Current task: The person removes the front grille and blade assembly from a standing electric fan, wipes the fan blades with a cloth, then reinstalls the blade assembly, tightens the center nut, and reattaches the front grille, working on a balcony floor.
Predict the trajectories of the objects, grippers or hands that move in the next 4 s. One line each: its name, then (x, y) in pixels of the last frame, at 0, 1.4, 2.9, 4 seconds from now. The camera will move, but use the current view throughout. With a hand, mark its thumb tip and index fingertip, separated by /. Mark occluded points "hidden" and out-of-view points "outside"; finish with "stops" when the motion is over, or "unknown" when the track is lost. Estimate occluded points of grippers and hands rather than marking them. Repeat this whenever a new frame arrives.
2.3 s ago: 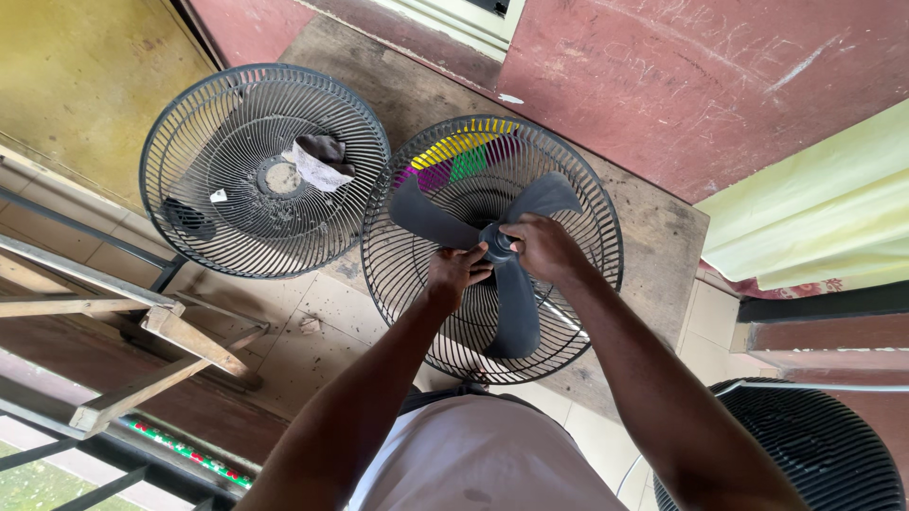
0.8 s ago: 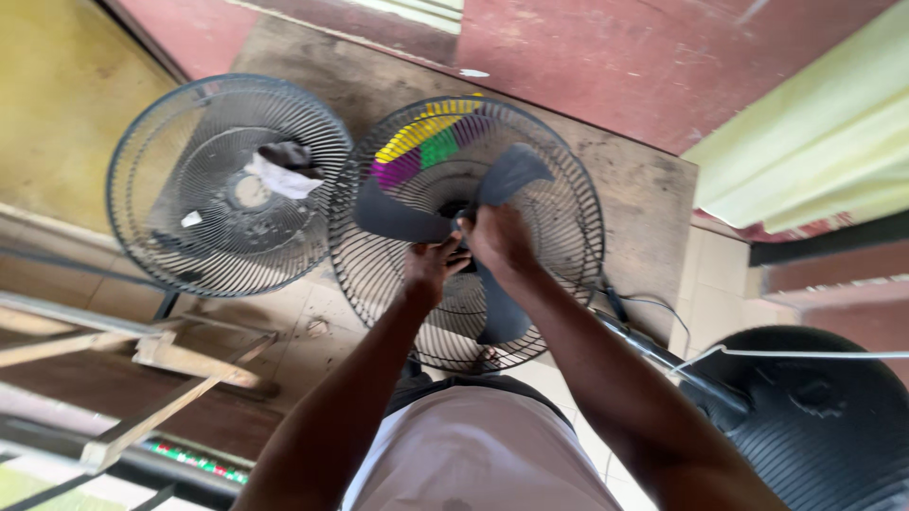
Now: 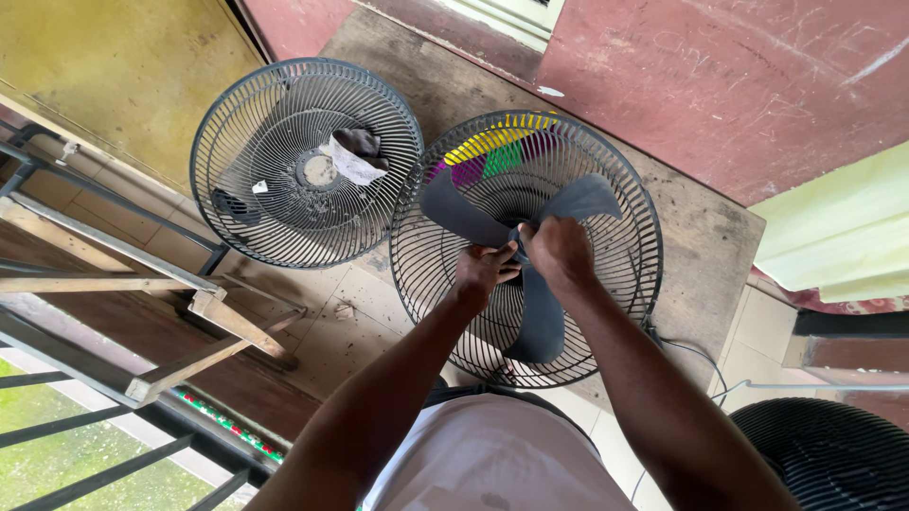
right hand: (520, 226)/(549, 238) (533, 247)/(542, 239) (525, 247)/(543, 239) (541, 226)/(553, 225)

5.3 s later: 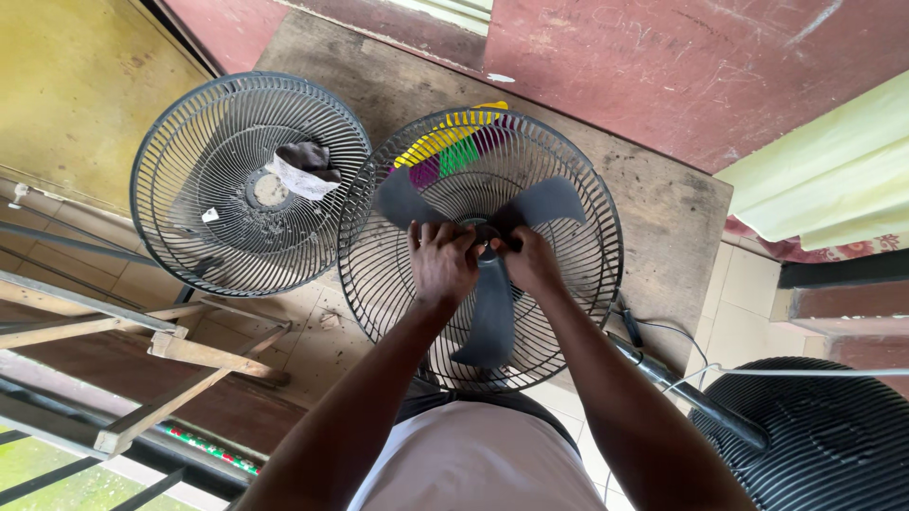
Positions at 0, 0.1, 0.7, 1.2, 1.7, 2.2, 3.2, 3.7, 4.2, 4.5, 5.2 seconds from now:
round black center nut: hidden hidden hidden hidden hidden hidden hidden (508, 243) (508, 235) (510, 226) (488, 254)
left hand: (476, 247)/(471, 234) (477, 247)/(470, 233) (475, 242)/(477, 224) (480, 267)/(471, 265) (479, 266)/(463, 264) (487, 245)/(472, 247) (488, 244)/(477, 242) (481, 252)/(488, 236) (493, 260)/(484, 223) (502, 268)/(485, 226) (491, 272)/(480, 235)
right hand: (493, 241)/(510, 237) (496, 241)/(505, 234) (487, 246)/(504, 253) (482, 235)/(481, 223) (481, 239)/(484, 231) (490, 239)/(490, 232) (496, 216)/(504, 216) (512, 247)/(504, 230) (504, 247)/(500, 222) (527, 227)/(513, 215) (503, 259)/(489, 242)

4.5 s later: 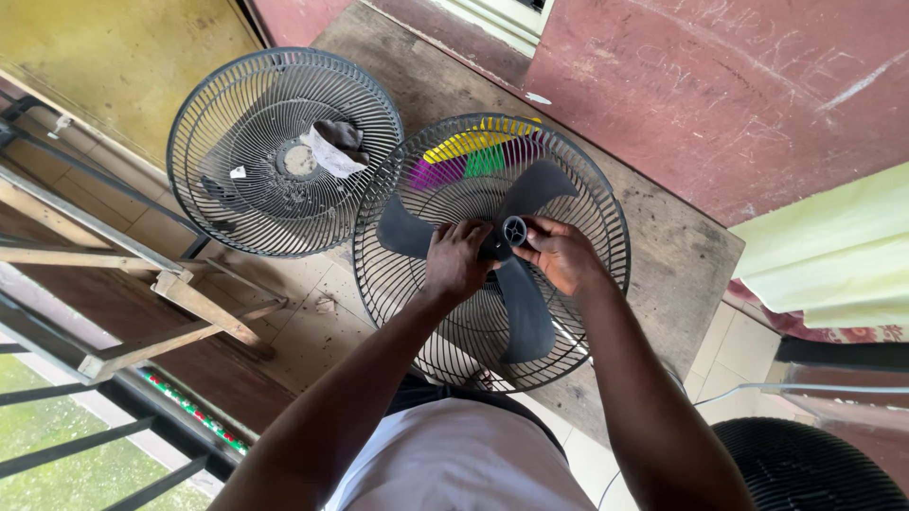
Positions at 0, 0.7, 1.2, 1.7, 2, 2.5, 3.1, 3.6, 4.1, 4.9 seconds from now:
round black center nut: (514, 230) (487, 252) (494, 251) (488, 252) (491, 248) (492, 248) (492, 249) (493, 248) (493, 256) (491, 247)
right hand: (529, 233)/(519, 220) (501, 259)/(491, 240) (491, 254)/(506, 251) (490, 242)/(514, 253) (489, 246)/(510, 254) (493, 258)/(501, 242) (492, 260)/(498, 245) (487, 256)/(508, 251) (495, 267)/(489, 246) (490, 256)/(505, 249)

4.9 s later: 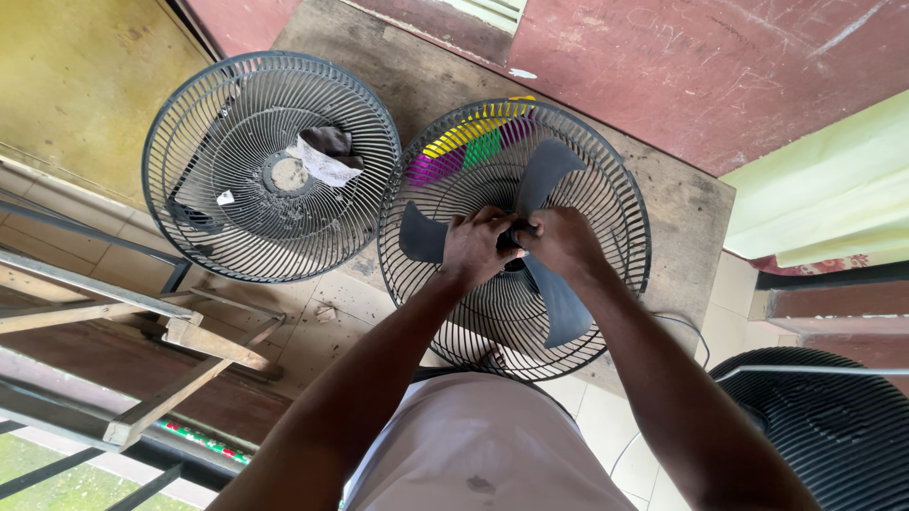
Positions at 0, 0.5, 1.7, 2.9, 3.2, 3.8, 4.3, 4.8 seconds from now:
right hand: (520, 240)/(534, 231) (519, 239)/(534, 231) (527, 255)/(519, 225) (514, 243)/(529, 231) (512, 244)/(535, 231) (512, 235)/(541, 234) (511, 238)/(543, 249) (508, 230)/(534, 252)

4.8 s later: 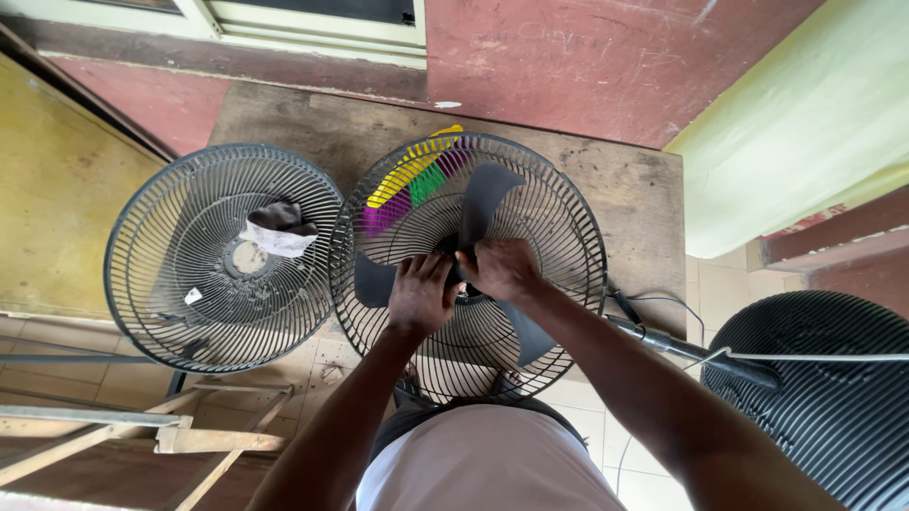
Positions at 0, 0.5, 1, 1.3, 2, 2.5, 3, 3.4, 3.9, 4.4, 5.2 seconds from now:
left hand: (459, 287)/(448, 258) (453, 288)/(448, 260) (463, 288)/(448, 261) (461, 288)/(451, 261) (463, 289)/(449, 262) (453, 290)/(451, 260) (454, 290)/(449, 262) (459, 295)/(444, 271) (459, 298)/(449, 267) (451, 284)/(440, 259) (271, 320)/(266, 306)
right hand: (458, 256)/(491, 270) (459, 266)/(495, 263) (458, 246)/(489, 271) (461, 252)/(491, 266) (459, 247)/(487, 265) (463, 256)/(485, 255) (458, 261)/(486, 259) (453, 247)/(481, 270) (466, 259)/(489, 264) (476, 242)/(496, 258) (334, 252)/(349, 277)

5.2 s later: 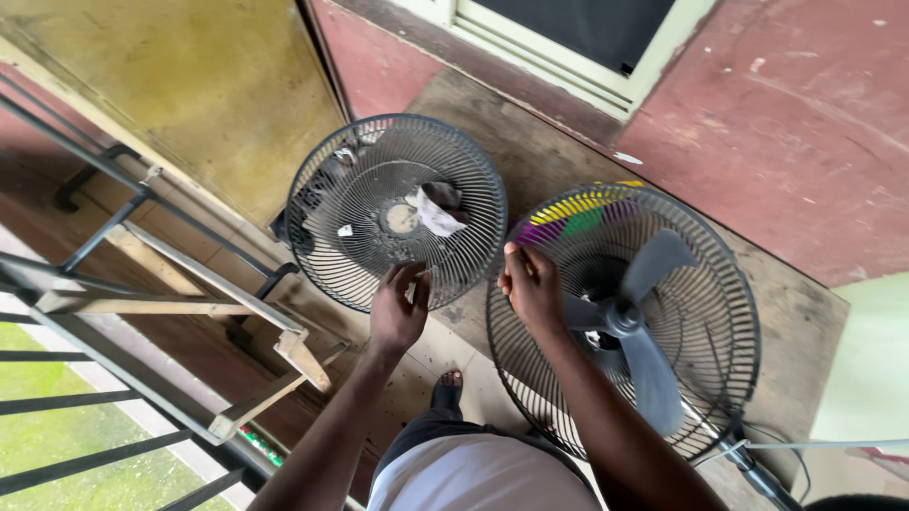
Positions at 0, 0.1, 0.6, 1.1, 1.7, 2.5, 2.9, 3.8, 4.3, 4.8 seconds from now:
dark three-blade fan propeller: (621, 317) (621, 317) (621, 317) (621, 317) (621, 317) (618, 323) (640, 329) (665, 304) (698, 314) (698, 314)
round black center nut: (626, 315) (626, 315) (626, 315) (626, 315) (626, 315) (624, 321) (646, 328) (671, 303) (703, 314) (703, 314)
black standing fan with rear grille: (619, 324) (619, 324) (619, 324) (619, 324) (619, 324) (605, 326) (624, 330) (654, 312) (696, 323) (696, 323)
white and gray cloth: (438, 209) (438, 209) (417, 202) (429, 187) (489, 188) (519, 166) stops
left hand: (426, 276)/(423, 263) (405, 276)/(403, 265) (431, 237)/(424, 228) (429, 197)/(437, 200) (495, 207)/(500, 198) (540, 218)/(535, 223) (579, 217)/(569, 220) (539, 228)/(535, 229) (400, 241)/(400, 240) (301, 258)/(286, 273)
right hand: (508, 245)/(508, 273) (479, 252)/(482, 274) (479, 254)/(475, 268) (493, 247)/(488, 261) (483, 254)/(495, 242) (657, 403)/(694, 434) (683, 459)/(694, 467) (730, 392)/(776, 401) (549, 239)/(545, 234) (527, 202)/(555, 240)

